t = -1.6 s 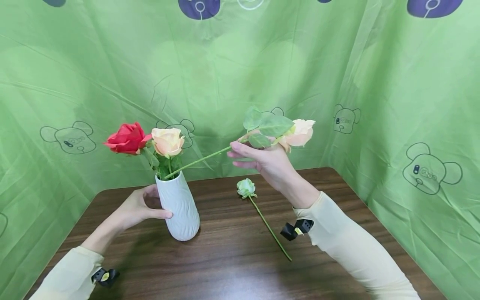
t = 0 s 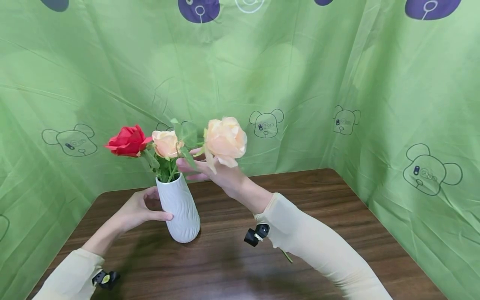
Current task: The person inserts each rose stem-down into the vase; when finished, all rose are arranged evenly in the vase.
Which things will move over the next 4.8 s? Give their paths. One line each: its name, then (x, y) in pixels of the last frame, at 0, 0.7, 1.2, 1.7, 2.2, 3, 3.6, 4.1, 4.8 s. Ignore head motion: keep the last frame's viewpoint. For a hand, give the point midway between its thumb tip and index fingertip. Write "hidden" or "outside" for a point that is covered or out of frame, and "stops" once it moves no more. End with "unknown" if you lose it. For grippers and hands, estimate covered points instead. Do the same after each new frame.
large peach rose: (223, 142) (202, 161) (189, 173) stops

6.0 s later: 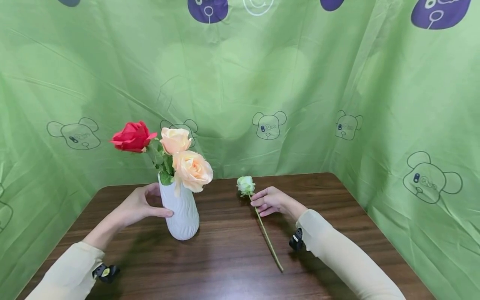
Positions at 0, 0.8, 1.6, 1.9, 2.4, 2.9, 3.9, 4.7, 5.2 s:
pale green rose: (246, 187) (249, 174) (269, 169) (278, 165) (304, 145) (330, 131) (329, 127) (297, 132) (275, 133)
right hand: (250, 204) (249, 201) (258, 196) (262, 189) (278, 167) (297, 147) (291, 136) (259, 142) (237, 145)

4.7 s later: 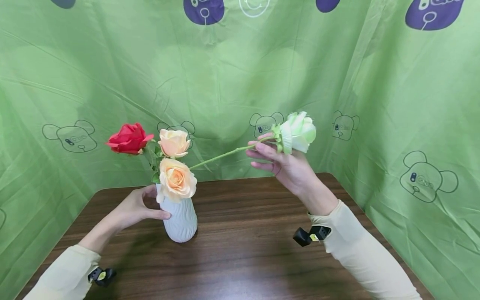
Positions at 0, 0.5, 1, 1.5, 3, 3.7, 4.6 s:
pale green rose: (295, 133) (273, 134) (257, 132) (279, 118) (232, 123) (206, 130) (186, 148)
right hand: (257, 143) (234, 147) (223, 146) (243, 130) (208, 142) (188, 150) (183, 165)

